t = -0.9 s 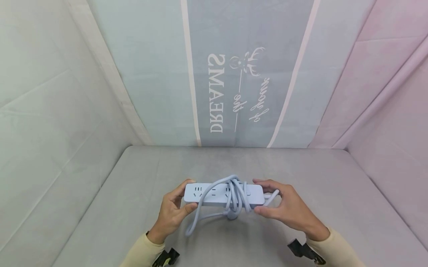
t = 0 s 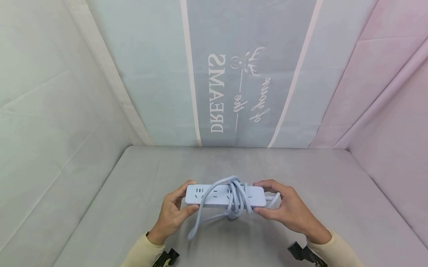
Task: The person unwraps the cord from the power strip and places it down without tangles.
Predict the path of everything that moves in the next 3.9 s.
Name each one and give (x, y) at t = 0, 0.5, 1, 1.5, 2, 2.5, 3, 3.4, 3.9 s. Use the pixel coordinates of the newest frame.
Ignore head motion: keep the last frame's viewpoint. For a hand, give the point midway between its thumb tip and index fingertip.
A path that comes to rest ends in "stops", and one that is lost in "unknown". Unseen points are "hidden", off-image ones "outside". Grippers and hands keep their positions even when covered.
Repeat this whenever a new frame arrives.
light blue power strip with cord: (225, 196) (227, 194) (227, 199) (224, 204) (223, 208) (223, 208) (227, 201) (232, 198) (233, 197)
left hand: (202, 196) (203, 195) (204, 199) (201, 203) (200, 208) (199, 207) (202, 200) (199, 196) (205, 225)
right hand: (258, 200) (259, 198) (257, 202) (253, 211) (252, 216) (251, 216) (256, 208) (262, 204) (262, 203)

